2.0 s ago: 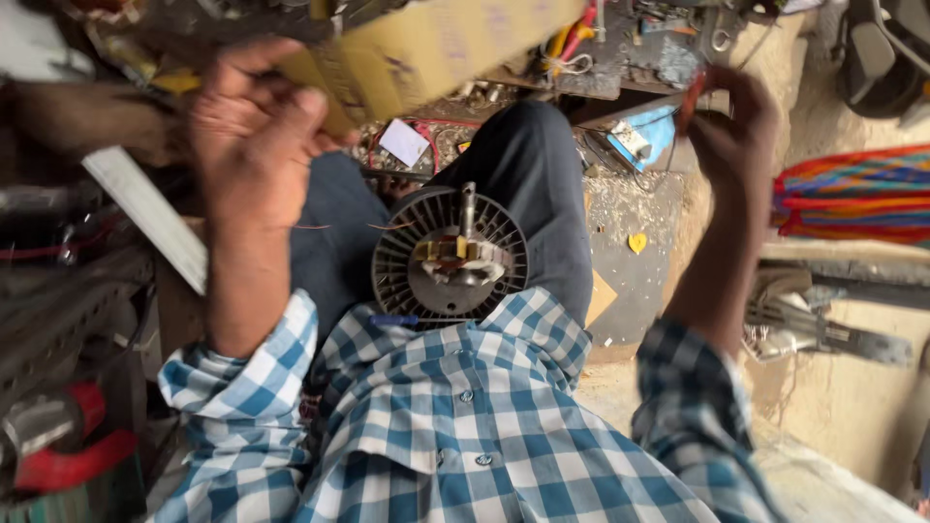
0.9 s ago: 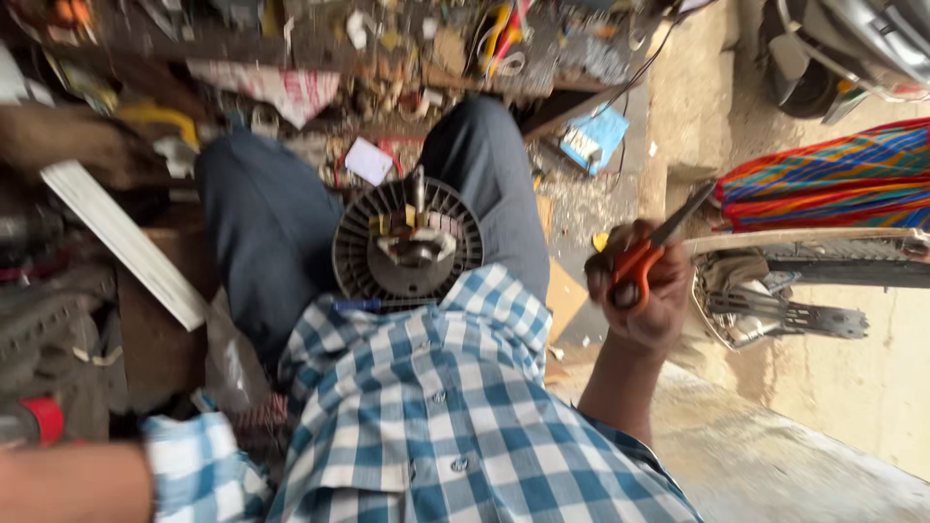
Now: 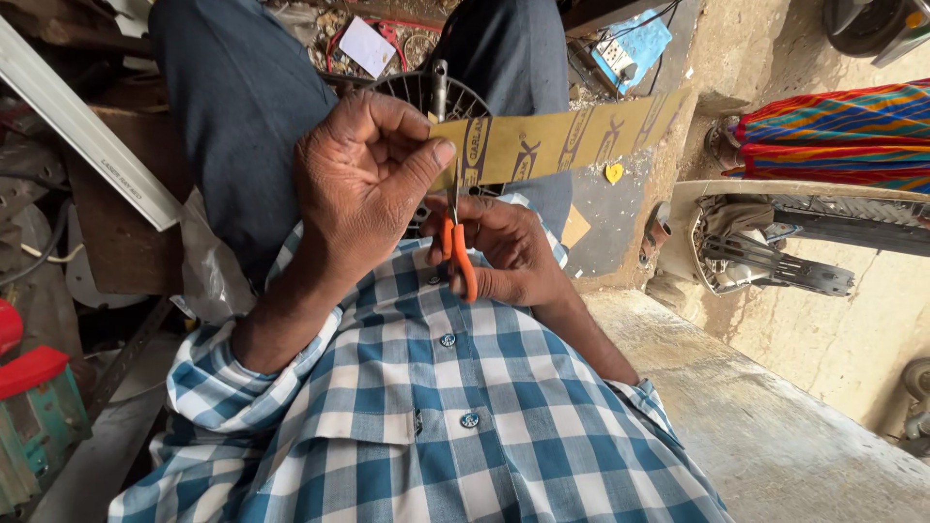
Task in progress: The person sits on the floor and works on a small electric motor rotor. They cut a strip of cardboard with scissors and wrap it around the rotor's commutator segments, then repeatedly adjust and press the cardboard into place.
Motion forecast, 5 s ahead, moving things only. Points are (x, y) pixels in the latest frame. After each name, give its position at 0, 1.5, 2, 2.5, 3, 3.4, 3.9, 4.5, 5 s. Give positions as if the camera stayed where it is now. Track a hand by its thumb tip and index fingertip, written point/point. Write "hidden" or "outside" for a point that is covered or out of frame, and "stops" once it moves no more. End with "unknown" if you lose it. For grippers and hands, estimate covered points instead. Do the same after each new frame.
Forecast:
long yellow printed cardboard strip: (559, 141) (552, 148) (567, 147) (532, 125) (552, 185) (557, 192) (548, 150) (530, 141) (528, 139)
orange-handled scissors: (455, 232) (467, 224) (459, 233) (462, 245) (462, 279) (461, 279) (462, 260) (455, 231) (450, 230)
small yellow cardboard piece: hidden hidden hidden (452, 199) (423, 178) (400, 162) (370, 142) (383, 159) (380, 157)
left hand: (443, 147)/(422, 139) (454, 169)/(439, 156) (451, 170)/(454, 149) (459, 189)/(459, 161) (476, 215)/(470, 212) (469, 215)/(467, 208) (418, 149)/(418, 128) (434, 160)/(426, 148) (434, 166)/(431, 154)
right hand: (452, 290)/(433, 205) (463, 275)/(457, 213) (458, 280)/(457, 215) (457, 289)/(449, 221) (452, 305)/(443, 246) (455, 303)/(443, 249) (465, 317)/(443, 239) (454, 291)/(438, 217) (453, 277)/(449, 219)

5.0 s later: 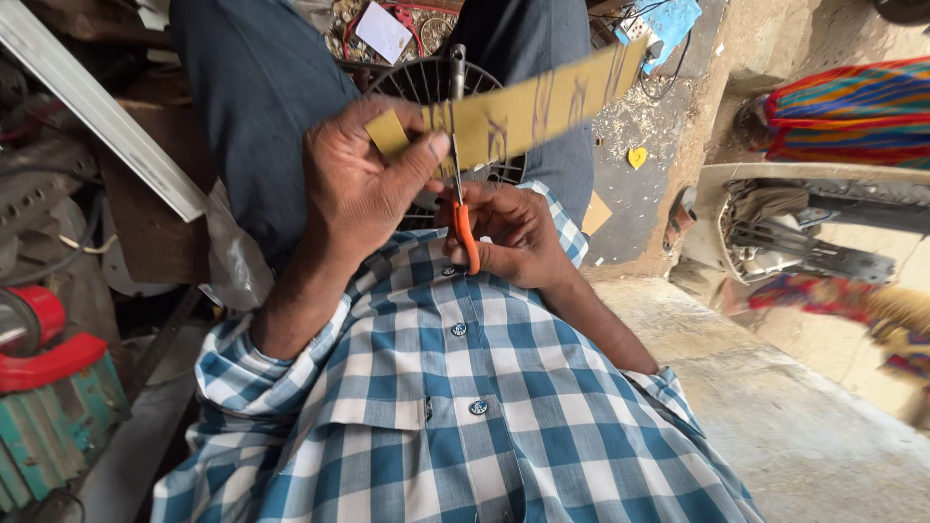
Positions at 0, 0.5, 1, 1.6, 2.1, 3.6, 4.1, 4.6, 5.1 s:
long yellow printed cardboard strip: (535, 110) (506, 116) (552, 134) (558, 151) (557, 151) hidden hidden hidden hidden
metal motor rotor with shaft: (456, 116) (456, 116) (456, 116) (456, 116) (456, 116) (456, 116) (456, 116) (456, 116) (435, 185)
small yellow cardboard piece: (387, 132) (404, 133) (398, 146) (393, 144) (393, 150) hidden hidden hidden (401, 252)
small yellow cardboard piece: hidden (444, 183) (443, 195) (439, 197) (438, 202) hidden hidden hidden hidden
left hand: (441, 141)/(437, 129) (448, 148)/(442, 120) (438, 154)/(434, 137) (434, 158)/(427, 135) (431, 165)/(429, 143) unknown

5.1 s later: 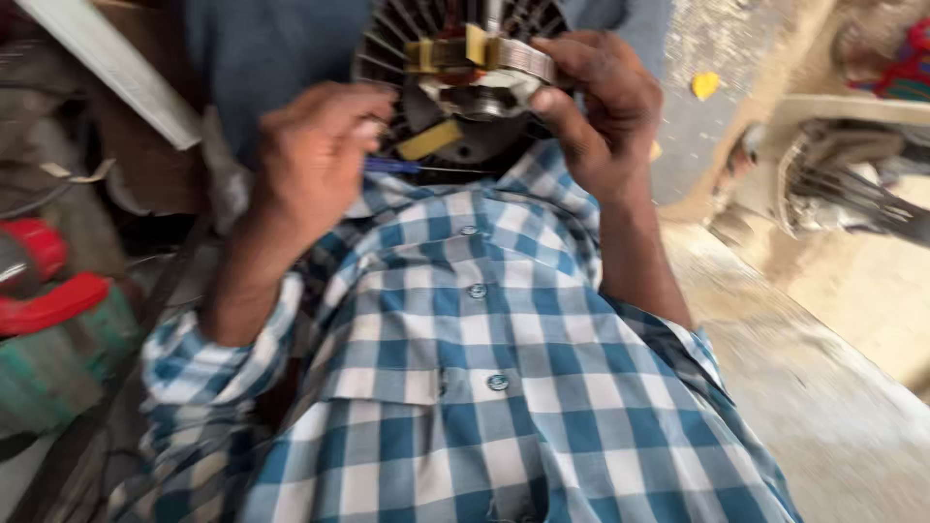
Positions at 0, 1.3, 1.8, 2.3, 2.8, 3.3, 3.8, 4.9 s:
metal motor rotor with shaft: (484, 61) (498, 54) (498, 45) (492, 49) (516, 58) (544, 65) (543, 86) (496, 67)
small yellow cardboard piece: hidden (569, 33) (545, 29) (521, 24) (524, 10) hidden hidden (531, 61)
left hand: (371, 120)/(384, 103) (504, 107)/(489, 54) (490, 86)/(499, 48) (497, 72)/(483, 8) (514, 1)/outside (533, 32)/(478, 49) (481, 87)/(430, 84) (501, 93)/(501, 70)
right hand: (537, 96)/(546, 46) (524, 129)/(541, 96) (514, 124)/(550, 55) (509, 102)/(570, 3) (505, 89)/outside (514, 106)/outside (512, 130)/(544, 12) (511, 108)/(527, 65)

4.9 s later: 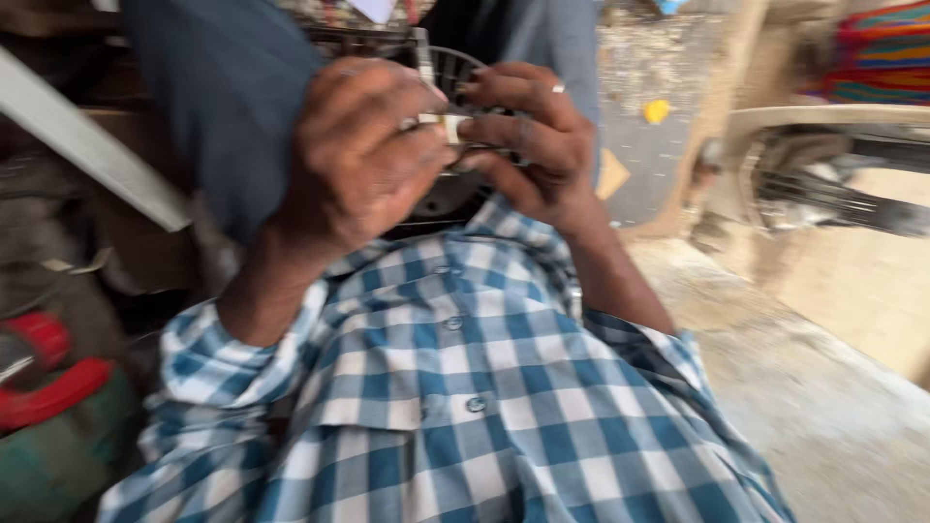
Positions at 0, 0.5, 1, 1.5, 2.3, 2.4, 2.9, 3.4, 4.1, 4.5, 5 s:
metal motor rotor with shaft: (440, 128) (431, 133) (434, 135) (434, 135) (430, 134) (434, 135) (433, 135) (432, 137) (438, 165) (435, 174) (414, 138)
small yellow cardboard piece: (407, 192) (407, 192) (445, 210) (456, 209) (462, 155) (464, 156) (472, 163) (471, 137) hidden hidden hidden
small yellow cardboard piece: (452, 129) (428, 126) (428, 126) (428, 126) (428, 126) (428, 126) (428, 126) (428, 126) hidden hidden hidden
left hand: (449, 148)/(444, 131) (406, 186)/(387, 148) (428, 212)/(428, 201) (443, 211)/(431, 189) (449, 177)/(455, 158) (457, 177)/(455, 151) (452, 170)/(456, 140) (453, 146)/(405, 68) (467, 132)/(446, 132) (462, 145)/(444, 145) (456, 190)/(433, 181)
right hand: (459, 158)/(466, 124) (490, 133)/(484, 117) (488, 198)/(492, 167) (489, 216)/(483, 205) (484, 183)/(503, 137) (484, 183)/(506, 137) (475, 189)/(515, 134) (464, 170)/(501, 74) (458, 167)/(479, 88) (458, 179)/(475, 92) (470, 193)/(464, 121)

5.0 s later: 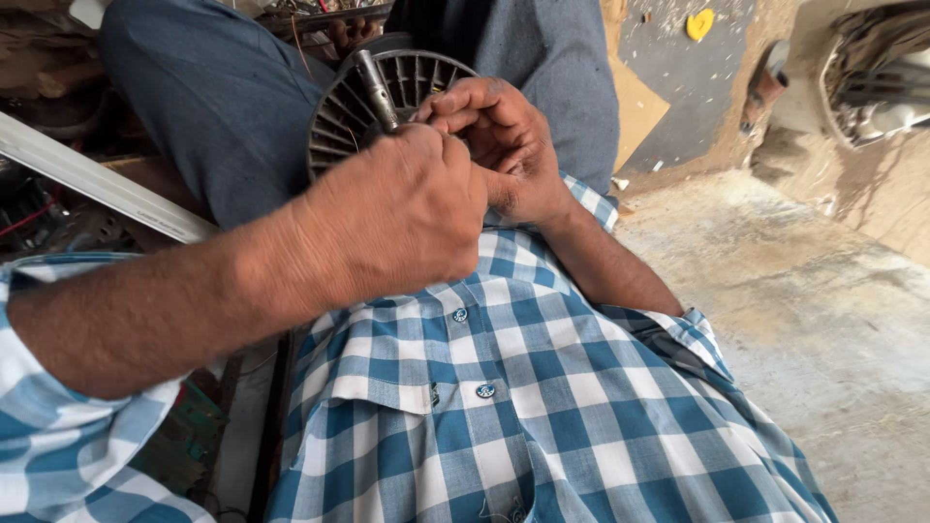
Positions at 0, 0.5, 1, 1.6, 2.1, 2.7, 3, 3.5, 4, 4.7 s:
metal motor rotor with shaft: (398, 131) (405, 145) (407, 132) (403, 131) (402, 134) (399, 140) (395, 142) (418, 135) (424, 117) (429, 89)
small yellow cardboard piece: hidden (455, 122) (455, 112) (432, 118) (435, 121) (446, 119) (452, 118) (462, 116) hidden hidden
left hand: (447, 180)/(422, 173) (364, 153)/(353, 114) (414, 168)/(393, 141) (422, 165)/(402, 128) (413, 170)/(391, 130) (406, 163)/(350, 112) (411, 152)/(352, 106) (419, 154)/(406, 139) (418, 147)/(403, 129) (408, 116)/(414, 93)
right hand: (464, 179)/(448, 102) (462, 154)/(462, 114) (456, 139)/(462, 112) (435, 140)/(437, 112) (435, 143)/(440, 113) (422, 166)/(418, 115) (412, 162)/(403, 132) (452, 146)/(464, 103) (457, 143)/(450, 109) (450, 106)/(455, 78)

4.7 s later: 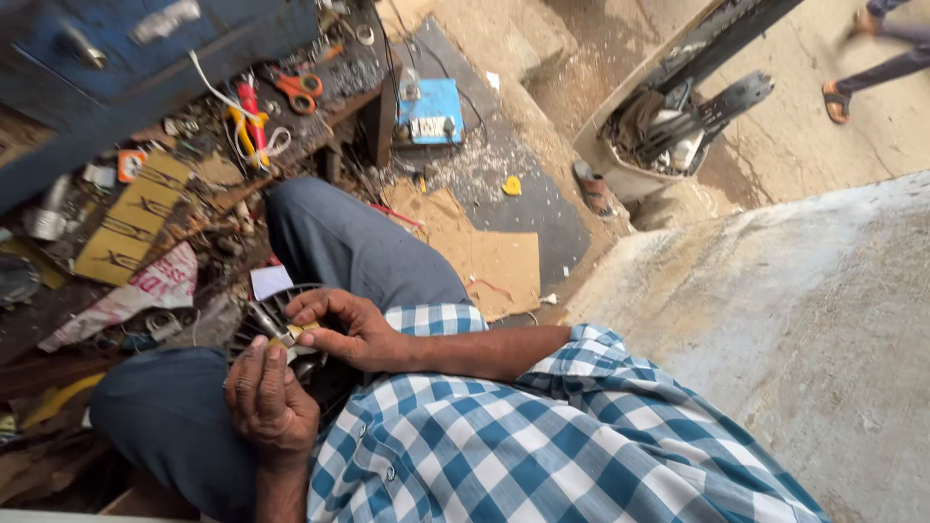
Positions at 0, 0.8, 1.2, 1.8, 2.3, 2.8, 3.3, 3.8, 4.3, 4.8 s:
metal motor rotor with shaft: (283, 337) (283, 346) (281, 349) (287, 351) (301, 338) (291, 349) (291, 349) (291, 349) (286, 357) (279, 349)
left hand: (285, 363)/(279, 346) (281, 389)/(253, 378) (282, 386)/(257, 382) (277, 379)/(265, 389) (294, 378)/(279, 378) (259, 315)/(242, 323) (244, 323)/(243, 318) (284, 349)/(284, 351) (313, 355)/(306, 352) (310, 349)/(288, 321)
right hand: (299, 338)/(292, 320) (382, 219)/(354, 211) (382, 218)/(347, 221) (180, 384)/(129, 377) (244, 362)/(246, 357) unknown

